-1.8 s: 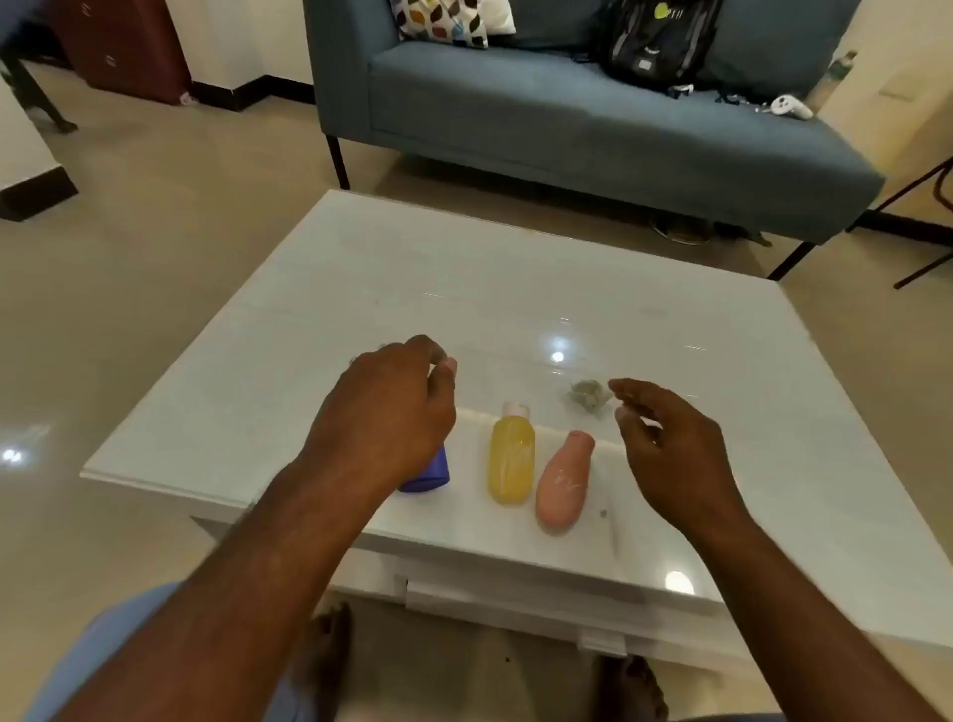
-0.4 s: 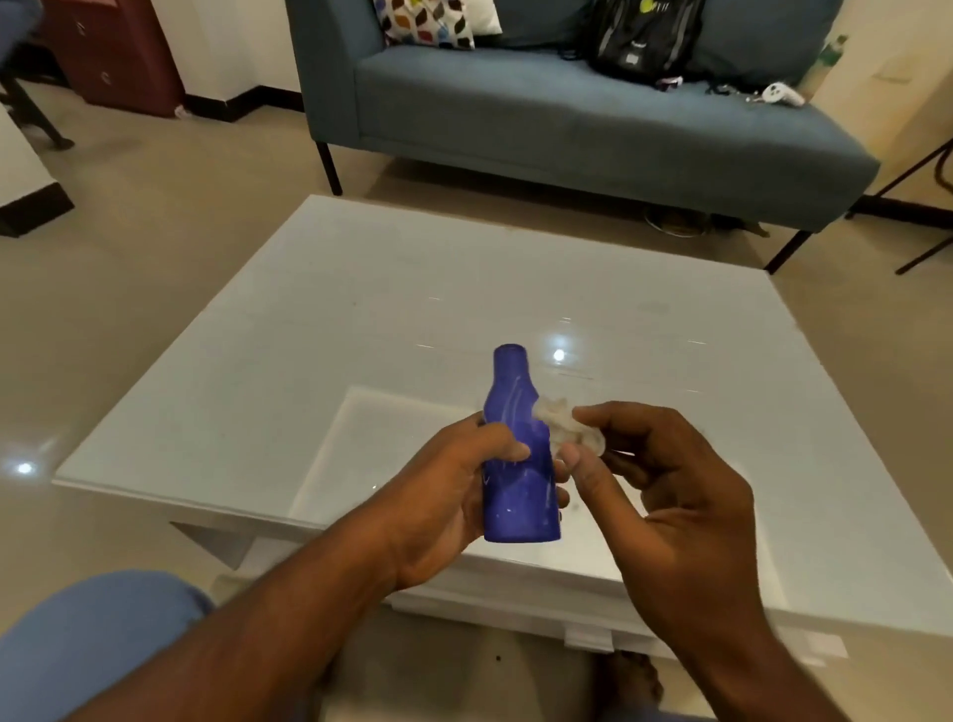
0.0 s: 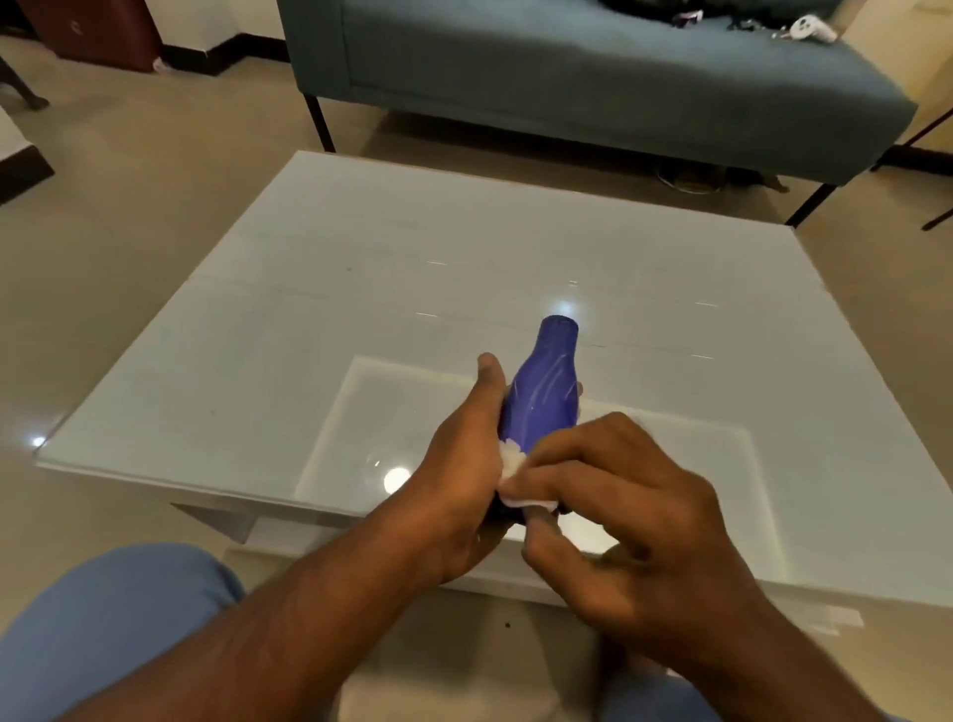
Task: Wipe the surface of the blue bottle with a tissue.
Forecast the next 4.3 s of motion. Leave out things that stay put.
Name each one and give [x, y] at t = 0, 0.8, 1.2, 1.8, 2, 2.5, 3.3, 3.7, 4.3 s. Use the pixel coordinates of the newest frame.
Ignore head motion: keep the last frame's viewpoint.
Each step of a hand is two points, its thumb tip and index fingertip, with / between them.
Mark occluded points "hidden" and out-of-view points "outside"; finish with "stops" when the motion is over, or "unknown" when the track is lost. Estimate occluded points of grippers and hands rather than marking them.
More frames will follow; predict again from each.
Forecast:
blue bottle: [541, 409] [541, 458] [566, 523] [531, 511] [534, 496] [536, 469] [565, 486] [557, 493] [555, 478]
crumpled white tissue: [518, 476] [500, 499] [526, 470] [520, 471] [559, 437] [554, 461] [609, 404] [600, 421] [538, 490]
left hand: [502, 362]/[565, 403] [463, 367]/[587, 428] [511, 416]/[615, 480] [451, 393]/[581, 458] [463, 384]/[581, 450] [523, 402]/[574, 431] [549, 423]/[578, 441] [545, 420]/[592, 450] [550, 410]/[606, 447]
right hand: [530, 499]/[518, 473] [523, 559]/[497, 527] [570, 530]/[533, 488] [564, 510]/[537, 476] [595, 483]/[570, 448] [602, 501]/[571, 471] [628, 458]/[622, 413] [633, 469]/[613, 434] [571, 542]/[535, 504]

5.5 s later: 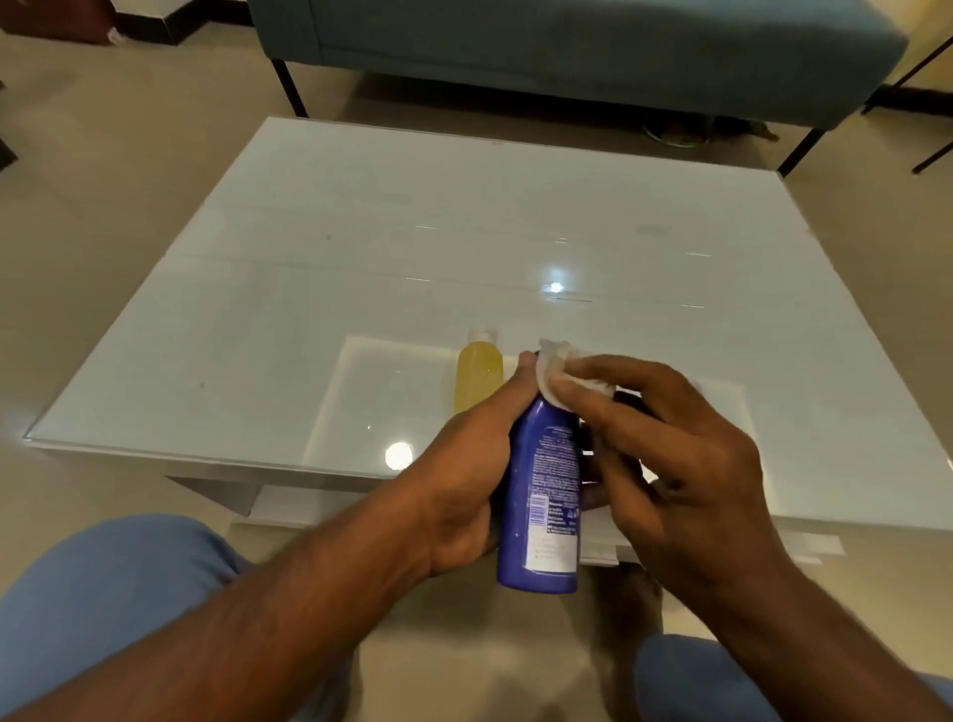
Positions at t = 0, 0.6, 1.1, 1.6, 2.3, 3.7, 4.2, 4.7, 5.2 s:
blue bottle: [543, 479] [525, 476] [521, 449] [518, 469] [516, 439] [545, 462] [475, 411] [464, 401] [557, 454]
crumpled white tissue: [563, 374] [538, 417] [500, 479] [524, 438] [546, 389] [579, 357] [536, 404] [508, 420] [571, 366]
left hand: [546, 360]/[597, 395] [543, 353]/[587, 392] [542, 355]/[576, 398] [520, 345]/[577, 384] [506, 322]/[558, 358] [554, 338]/[575, 387] [437, 301]/[486, 325] [427, 319]/[480, 327] [588, 371]/[568, 383]
right hand: [591, 437]/[563, 379] [572, 462]/[533, 425] [527, 509]/[501, 471] [562, 477]/[527, 453] [573, 435]/[536, 411] [592, 414]/[588, 345] [578, 440]/[527, 416] [557, 419]/[492, 505] [601, 401]/[573, 363]

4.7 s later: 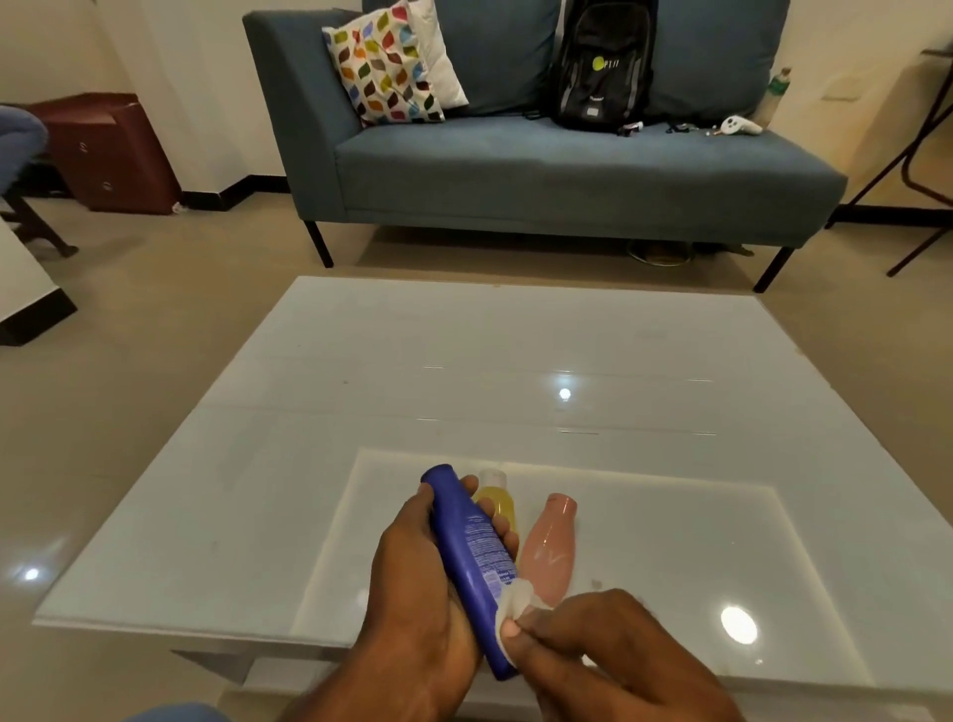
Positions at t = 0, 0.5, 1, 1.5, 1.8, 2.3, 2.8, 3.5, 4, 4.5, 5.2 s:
blue bottle: [474, 566] [573, 632] [542, 620] [538, 649] [522, 606] [538, 594] [540, 579] [566, 615] [587, 637] [582, 646] [591, 611]
crumpled white tissue: [517, 607] [577, 534] [546, 574] [550, 596] [533, 659] [551, 622] [601, 609] [597, 560] [632, 542] [644, 536] [644, 560]
left hand: [435, 480]/[487, 483] [594, 543]/[578, 540] [544, 517]/[550, 519] [531, 505]/[585, 553] [508, 487]/[560, 520] [518, 489]/[572, 522] [499, 484]/[560, 494] [560, 513]/[569, 544] [588, 533]/[594, 554] [584, 532]/[591, 565] [616, 569]/[595, 516]
right hand: [563, 627]/[507, 701] [611, 574]/[579, 529] [598, 599]/[560, 560] [585, 624]/[556, 587] [554, 691]/[539, 654] [577, 638]/[564, 622] [571, 641]/[556, 585] [624, 573]/[601, 540] [645, 557]/[643, 539] [650, 548]/[659, 526] [646, 569]/[651, 542]

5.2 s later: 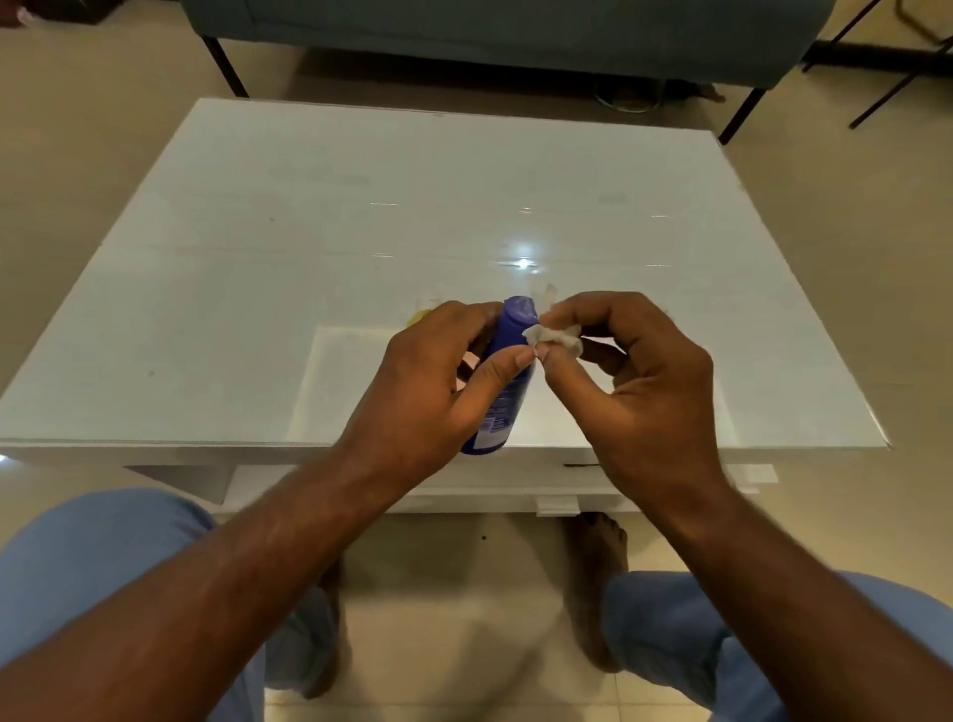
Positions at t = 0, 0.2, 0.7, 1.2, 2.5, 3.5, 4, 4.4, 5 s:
blue bottle: [505, 384] [503, 374] [522, 349] [512, 369] [498, 384] [490, 359] [499, 390] [478, 442] [461, 453]
crumpled white tissue: [552, 338] [556, 329] [566, 325] [531, 343] [521, 346] [515, 352] [525, 372] [529, 350] [496, 443]
left hand: [525, 342]/[515, 310] [523, 355]/[510, 312] [517, 373]/[509, 326] [518, 376]/[508, 345] [491, 312]/[504, 293] [448, 283]/[469, 296] [491, 298]/[492, 314] [492, 304]/[486, 339] [463, 346]/[458, 370]
right hand: [553, 344]/[559, 322] [558, 338]/[566, 310] [570, 332]/[565, 309] [550, 343]/[546, 321] [529, 351]/[545, 324] [539, 351]/[541, 322] [548, 363]/[539, 343] [548, 336]/[536, 316] [510, 437]/[486, 427]

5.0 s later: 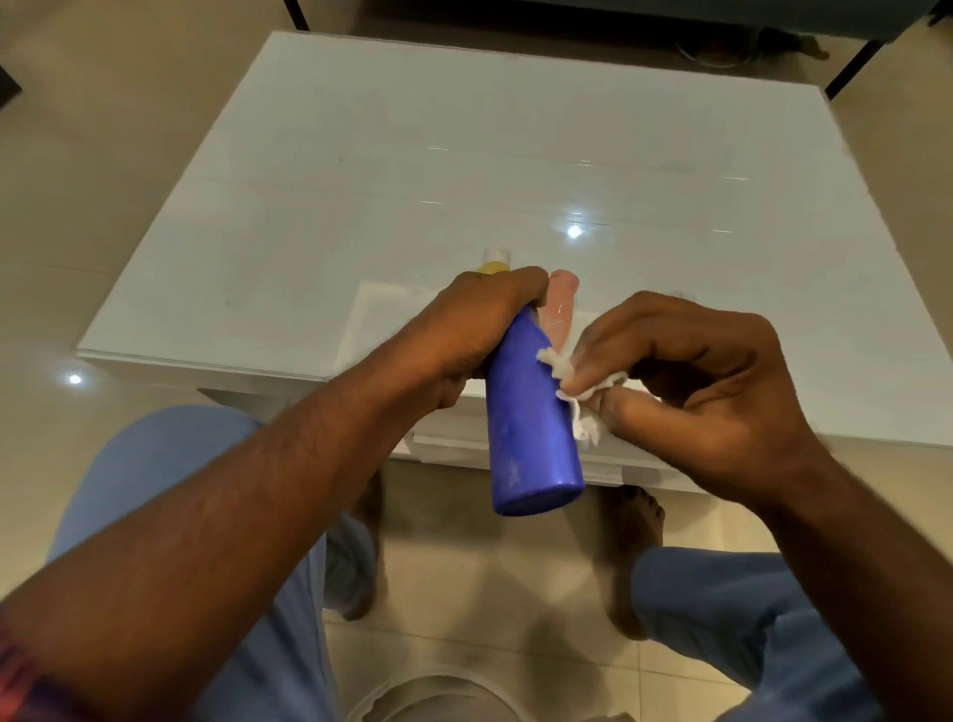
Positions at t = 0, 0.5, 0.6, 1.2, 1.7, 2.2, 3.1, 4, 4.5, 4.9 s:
blue bottle: [529, 405] [516, 431] [527, 448] [529, 359] [582, 298] [537, 310] [548, 319] [556, 326] [584, 339] [473, 263]
crumpled white tissue: [578, 393] [519, 502] [533, 432] [602, 359] [585, 344] [568, 328] [545, 366] [536, 351] [581, 282] [605, 332]
left hand: [540, 296]/[534, 320] [554, 314]/[530, 337] [563, 330]/[539, 348] [508, 243]/[504, 272] [556, 233]/[559, 267] [552, 244]/[547, 301] [545, 247]/[543, 288] [543, 246]/[550, 291] [566, 253]/[568, 286] [487, 198]/[447, 268]
right hand: [591, 389]/[571, 375] [553, 507]/[539, 508] [554, 451]/[542, 439] [614, 325]/[592, 337] [629, 306]/[608, 300] [579, 358]/[570, 332] [583, 379]/[567, 375] [587, 350]/[562, 342] [601, 315]/[588, 281] [628, 323]/[611, 305]

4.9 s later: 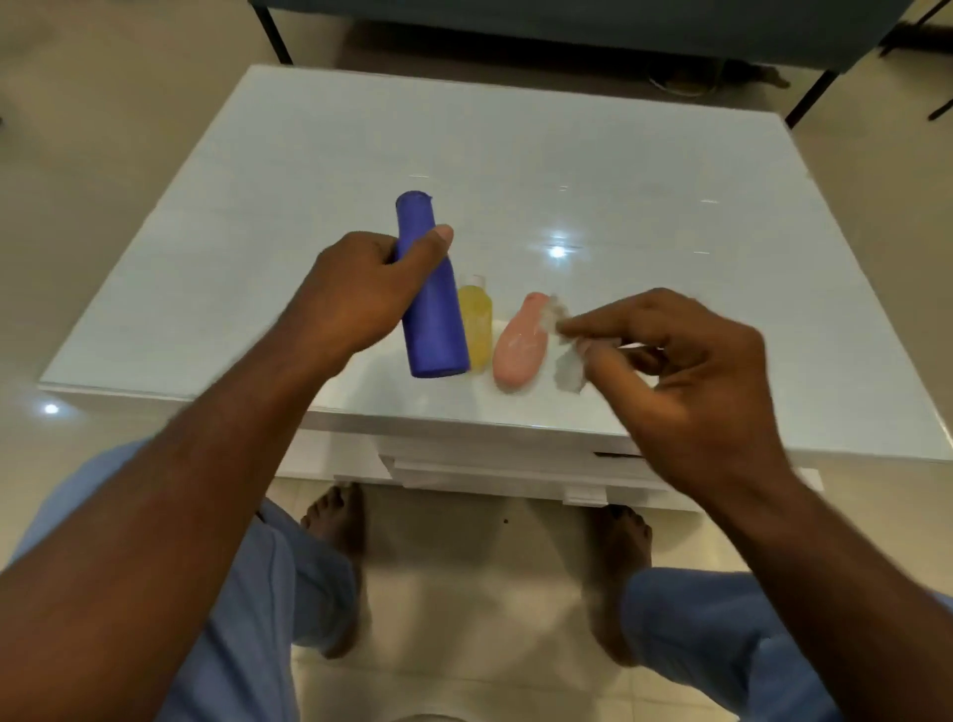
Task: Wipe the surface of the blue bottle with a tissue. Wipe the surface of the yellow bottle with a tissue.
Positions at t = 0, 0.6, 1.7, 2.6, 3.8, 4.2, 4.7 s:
blue bottle: [430, 290] [405, 337] [404, 325] stops
crumpled white tissue: [570, 354] [600, 334] [585, 343] [597, 384] [611, 308] [557, 301] [583, 305]
yellow bottle: [475, 323] [475, 323] [470, 352] [560, 389] [558, 376] [560, 402] [600, 437]
left hand: [453, 224]/[417, 293] [417, 310]/[376, 283] [477, 391]/[478, 255] [592, 429]/[562, 255] [578, 422]/[562, 254] [594, 421]/[552, 237] [595, 463]/[581, 263]
right hand: [593, 345]/[575, 327] [634, 306]/[617, 288] [610, 314]/[592, 296] [571, 331]/[560, 357] [643, 295]/[629, 268] [601, 340]/[572, 323] [623, 330]/[594, 304]

